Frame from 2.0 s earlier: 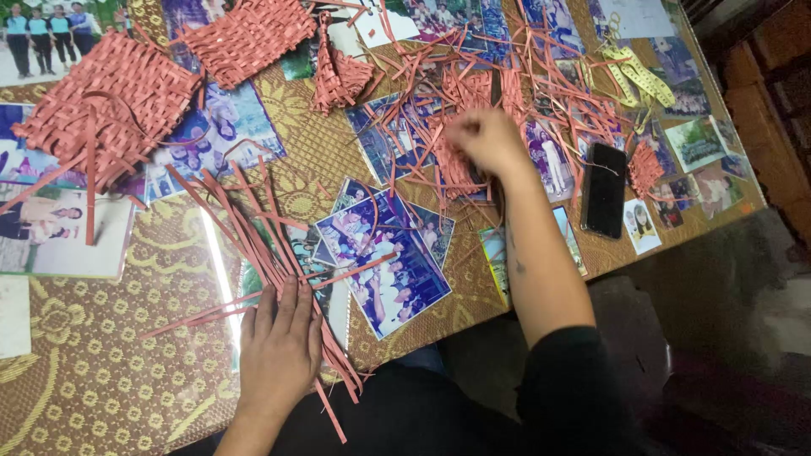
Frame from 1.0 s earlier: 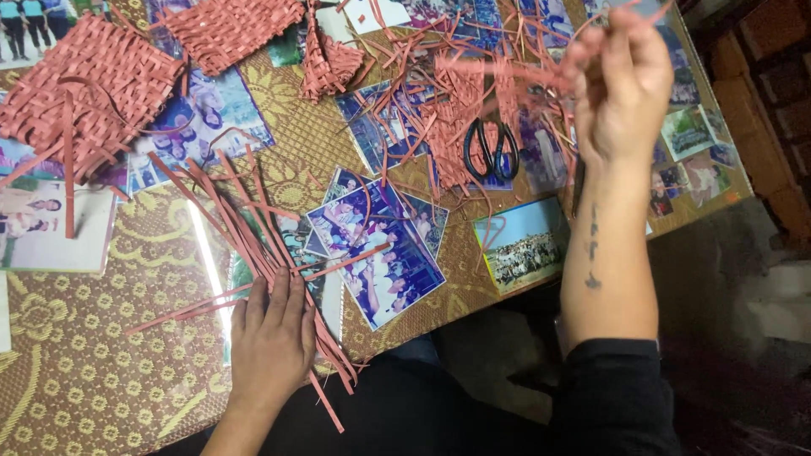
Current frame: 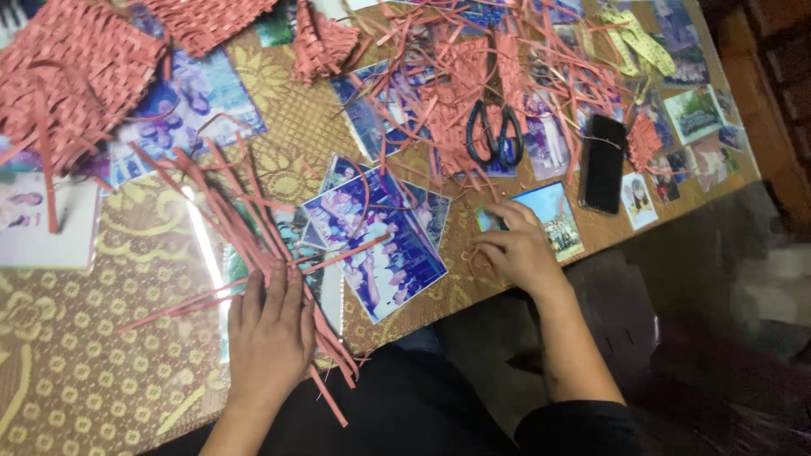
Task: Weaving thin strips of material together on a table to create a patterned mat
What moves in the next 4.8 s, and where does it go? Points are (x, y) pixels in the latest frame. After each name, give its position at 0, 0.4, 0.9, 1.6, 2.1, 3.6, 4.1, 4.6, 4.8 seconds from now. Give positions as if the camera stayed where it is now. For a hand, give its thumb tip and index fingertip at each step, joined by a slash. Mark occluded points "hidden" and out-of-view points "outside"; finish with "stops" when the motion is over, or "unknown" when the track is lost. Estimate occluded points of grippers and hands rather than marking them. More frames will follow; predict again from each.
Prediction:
bundle of long pink strips: (276, 261) (270, 273) stops
single thin pink strip: (488, 203) (402, 191) (295, 227) (290, 202) (286, 202) (274, 222) (272, 229) (267, 210) (265, 212)
right hand: (479, 244)/(473, 239) (432, 222)/(422, 191) (339, 239)/(309, 227) (306, 208)/(303, 211) (284, 225)/(279, 226) (273, 234)/(276, 239) (284, 234)/(284, 244) (279, 240)/(278, 243) (280, 245)/(280, 245)

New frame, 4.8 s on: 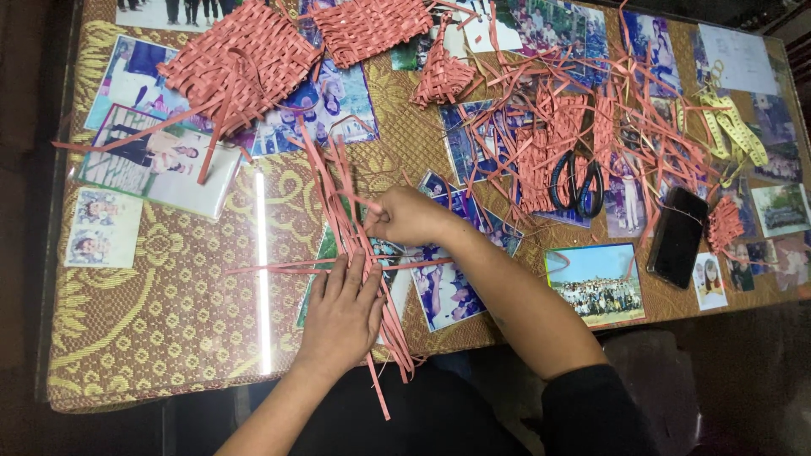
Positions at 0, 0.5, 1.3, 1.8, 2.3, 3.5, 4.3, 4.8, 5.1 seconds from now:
single thin pink strip: (366, 204) (371, 198) (371, 203) (367, 207) (379, 193) (378, 195) (363, 207) (366, 216) (368, 203)
right hand: (371, 235)/(370, 236) (364, 239)/(363, 228) (354, 231)/(360, 226) (358, 235)/(365, 233) (362, 237)/(369, 236) (361, 234)/(374, 237) (368, 227)/(369, 227) (360, 230)/(363, 226) (354, 229)/(357, 226)

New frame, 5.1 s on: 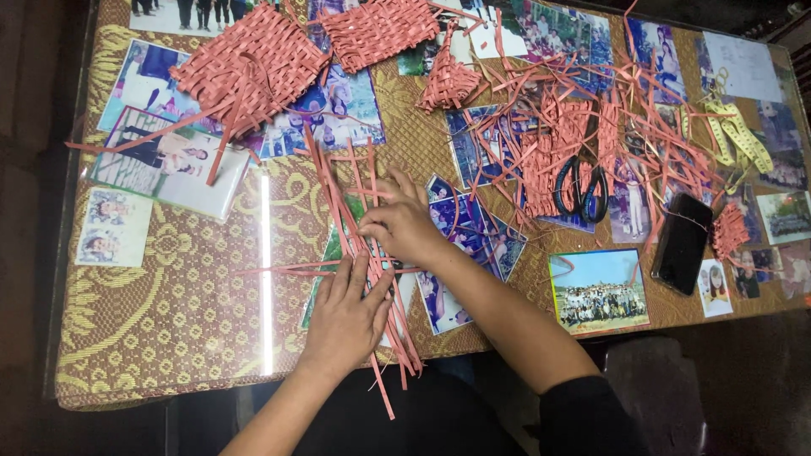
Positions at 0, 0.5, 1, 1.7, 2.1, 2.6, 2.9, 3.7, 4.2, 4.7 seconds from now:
single thin pink strip: (373, 206) (394, 229) (389, 229) (374, 227) hidden hidden hidden hidden hidden hidden
left hand: (389, 301)/(391, 273) (389, 302)/(390, 272) (389, 302)/(391, 272) (389, 301)/(390, 275) (390, 300)/(391, 274) (390, 302)/(363, 273) (368, 295)/(364, 278) (353, 294)/(350, 264) (355, 294)/(348, 260) (355, 295)/(351, 254)
right hand: (359, 233)/(362, 229) (407, 251)/(404, 237) (405, 227)/(399, 232) (370, 232)/(371, 228) (355, 231)/(352, 228) (354, 235)/(344, 226) (353, 236)/(340, 222) (347, 231)/(342, 224) (344, 230)/(345, 228) (346, 222)/(352, 225)

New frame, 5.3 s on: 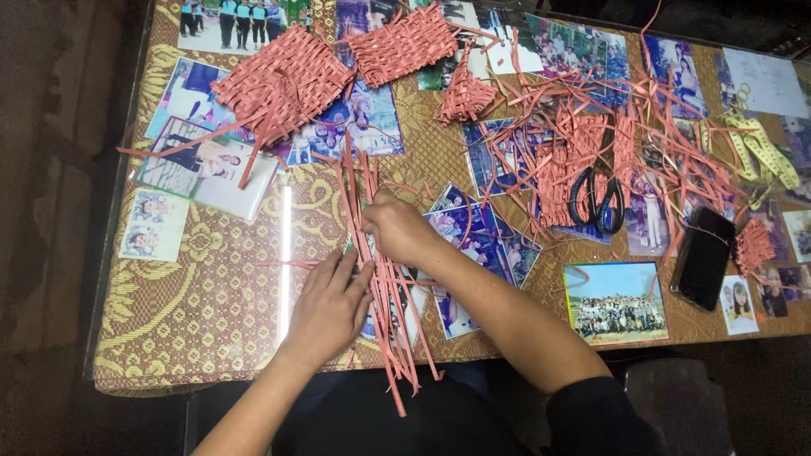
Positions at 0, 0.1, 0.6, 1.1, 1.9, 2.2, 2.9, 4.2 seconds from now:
single thin pink strip: hidden hidden hidden hidden hidden hidden (393, 251) (388, 220)
right hand: (366, 227)/(370, 231) (365, 228)/(371, 231) (365, 227)/(370, 229) (376, 225)/(379, 228) (362, 226)/(365, 228) (368, 229)/(367, 220) (402, 270)/(401, 244) (391, 233)/(388, 222)

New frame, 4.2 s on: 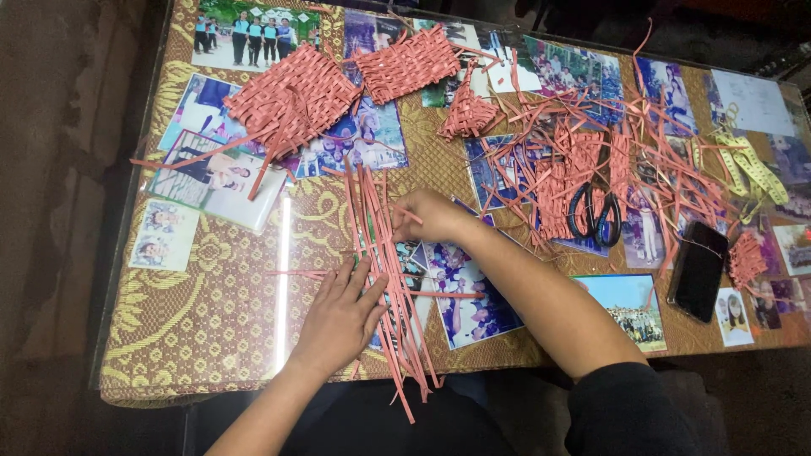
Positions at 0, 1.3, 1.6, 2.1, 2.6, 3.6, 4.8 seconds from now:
single thin pink strip: (394, 231) (401, 230) (398, 231) (376, 247) (378, 256) (381, 253) (370, 259)
left hand: (387, 307)/(386, 278) (386, 307)/(387, 280) (386, 307)/(386, 280) (387, 307)/(386, 279) (387, 305)/(387, 277) (385, 303)/(367, 260) (371, 279)/(366, 256)
right hand: (397, 244)/(394, 233) (432, 230)/(434, 233) (422, 224)/(426, 225) (393, 246)/(395, 240) (395, 251)/(395, 247) (400, 269)/(397, 252) (393, 263)/(387, 260)

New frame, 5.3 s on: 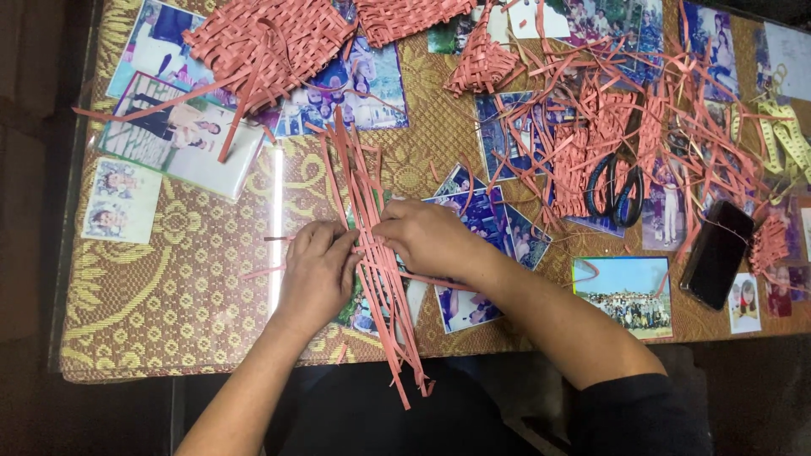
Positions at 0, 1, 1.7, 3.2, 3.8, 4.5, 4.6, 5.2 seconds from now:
single thin pink strip: (362, 236) (369, 237) (373, 231) (379, 233) stops
left hand: (362, 256)/(357, 234) (362, 254)/(357, 234) (362, 248)/(360, 237) (357, 266)/(375, 239) (368, 262)/(382, 241) (368, 265)/(379, 244) (368, 265)/(378, 242) (368, 264)/(373, 257)
right hand: (385, 245)/(381, 237) (395, 241)/(394, 241) (398, 254)/(392, 254) (412, 282)/(409, 278) (410, 260)/(414, 257) (402, 253)/(386, 238) (400, 253)/(385, 238) (390, 263)/(391, 256)

